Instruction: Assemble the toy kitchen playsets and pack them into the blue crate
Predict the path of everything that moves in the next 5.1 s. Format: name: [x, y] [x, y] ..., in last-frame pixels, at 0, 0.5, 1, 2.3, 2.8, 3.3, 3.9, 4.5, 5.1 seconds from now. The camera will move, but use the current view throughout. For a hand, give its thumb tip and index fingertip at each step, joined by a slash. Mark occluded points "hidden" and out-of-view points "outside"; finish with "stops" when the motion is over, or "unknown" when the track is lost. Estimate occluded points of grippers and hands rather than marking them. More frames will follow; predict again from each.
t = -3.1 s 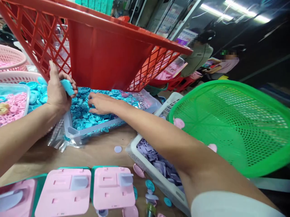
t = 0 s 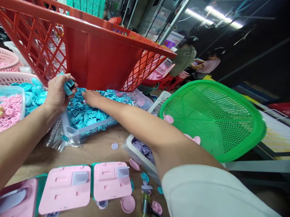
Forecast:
blue toy shelf piece: [68, 88] [71, 89] [71, 90] [73, 90] [73, 90] [72, 89] [67, 87] outside outside
left hand: [72, 75]/[72, 80] [76, 77]/[77, 81] [77, 77]/[78, 81] [78, 75]/[79, 82] [80, 76]/[79, 82] [78, 76]/[78, 82] [75, 79]/[76, 78] outside outside

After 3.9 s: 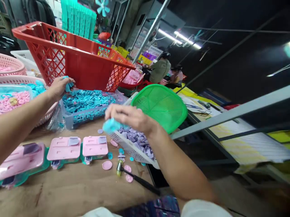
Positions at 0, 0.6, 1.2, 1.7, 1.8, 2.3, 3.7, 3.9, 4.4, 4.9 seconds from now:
blue toy shelf piece: [111, 126] [107, 183] [101, 181] [96, 141] [94, 139] [94, 140] hidden hidden hidden [96, 143]
blue toy shelf piece: hidden [89, 189] [89, 189] [89, 189] [89, 189] [89, 189] [79, 157] [63, 145] [65, 145] [63, 150]
blue toy shelf piece: [68, 86] [68, 187] [54, 201] stops
left hand: [73, 82]/[74, 81] [77, 194]/[76, 181] [90, 199]/[88, 186] [96, 150]/[90, 146] [91, 139]/[90, 136] [98, 133]/[90, 133] [62, 146]/[66, 142] [64, 142]/[65, 137] [63, 145]/[63, 141] [66, 186]/[71, 179]
right hand: [108, 119]/[109, 125] [104, 185]/[102, 174] [101, 178]/[97, 173] [97, 140]/[95, 138] [94, 135]/[93, 135] [93, 137]/[92, 138] [82, 159]/[81, 159] [63, 138]/[68, 143] [64, 141]/[67, 142] [70, 191]/[74, 182]

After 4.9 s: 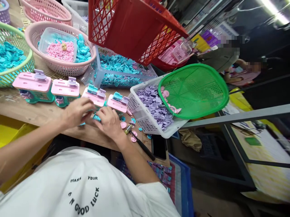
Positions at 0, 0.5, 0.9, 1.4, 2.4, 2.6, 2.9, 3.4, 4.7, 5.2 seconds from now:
blue toy shelf piece: [97, 118] [68, 89] [64, 82] [62, 84] [61, 81] stops
blue toy shelf piece: [82, 124] [82, 124] [82, 124] [82, 124] [24, 87] [6, 69] [19, 71] [29, 79] hidden hidden
left hand: [93, 110]/[96, 109] [66, 83]/[69, 83] [60, 78]/[62, 79] [58, 80]/[61, 82] outside/[23, 90] outside/[8, 72] [11, 72]/[19, 74] [20, 75]/[22, 76] unknown
right hand: [93, 118]/[95, 115] [69, 85]/[68, 87] [64, 78]/[64, 80] [61, 78]/[62, 81] [12, 86]/[21, 82] [0, 68]/[5, 63] [8, 64]/[9, 66] [19, 78]/[18, 74] unknown

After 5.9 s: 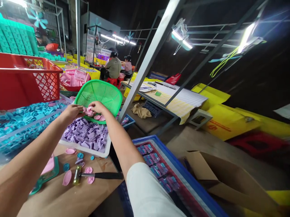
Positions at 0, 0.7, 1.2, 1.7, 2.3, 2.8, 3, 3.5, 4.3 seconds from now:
pink toy dish: hidden [85, 108] [81, 109] [63, 151] outside outside outside outside outside
left hand: [85, 108]/[83, 107] [81, 101]/[87, 103] [79, 102]/[84, 103] unknown
right hand: [89, 109]/[87, 108] [93, 102]/[90, 100] [82, 110]/[82, 108] [45, 182]/[51, 183] outside [47, 213]/outside outside outside outside

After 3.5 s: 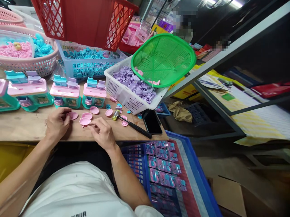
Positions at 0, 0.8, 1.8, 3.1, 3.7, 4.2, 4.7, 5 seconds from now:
pink toy dish: [72, 116] [71, 123] [82, 128] [87, 127] [87, 127] [88, 127] [89, 104] [90, 92]
left hand: [71, 115]/[71, 112] [73, 120]/[72, 123] [81, 127]/[84, 122] [89, 127]/[88, 132] [87, 128]/[88, 131] [87, 128]/[88, 131] [90, 101]/[89, 108] [81, 88]/[89, 87]
right hand: [88, 126]/[87, 126] [81, 126]/[80, 126] [88, 123]/[87, 125] [89, 126]/[89, 126] [88, 129]/[88, 131] [88, 130]/[87, 130] [90, 110]/[89, 108] [92, 93]/[93, 95]

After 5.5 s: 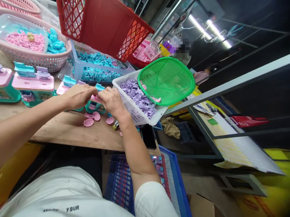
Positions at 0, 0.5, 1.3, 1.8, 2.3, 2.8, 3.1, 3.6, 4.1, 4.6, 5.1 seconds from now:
pink toy dish: [88, 122] [88, 122] [86, 122] [84, 123] [85, 125] [83, 125] [83, 123] [82, 125] [62, 93] [66, 95] hidden
left hand: [88, 95]/[94, 96] [91, 96]/[93, 97] [86, 120]/[83, 120] [88, 124]/[87, 126] [86, 126]/[88, 128] [83, 126]/[86, 128] [82, 125]/[84, 126] [82, 126]/[84, 126] [55, 91]/[57, 85] [57, 98]/[64, 90] [65, 101]/[71, 96]
right hand: [96, 96]/[97, 98] [96, 96]/[94, 98] [119, 109]/[114, 110] [91, 122]/[89, 122] [89, 124]/[87, 126] [86, 125]/[85, 129] [83, 126]/[82, 129] [83, 126]/[83, 128] [69, 96]/[70, 97] [68, 96]/[71, 100] [69, 97]/[67, 98]

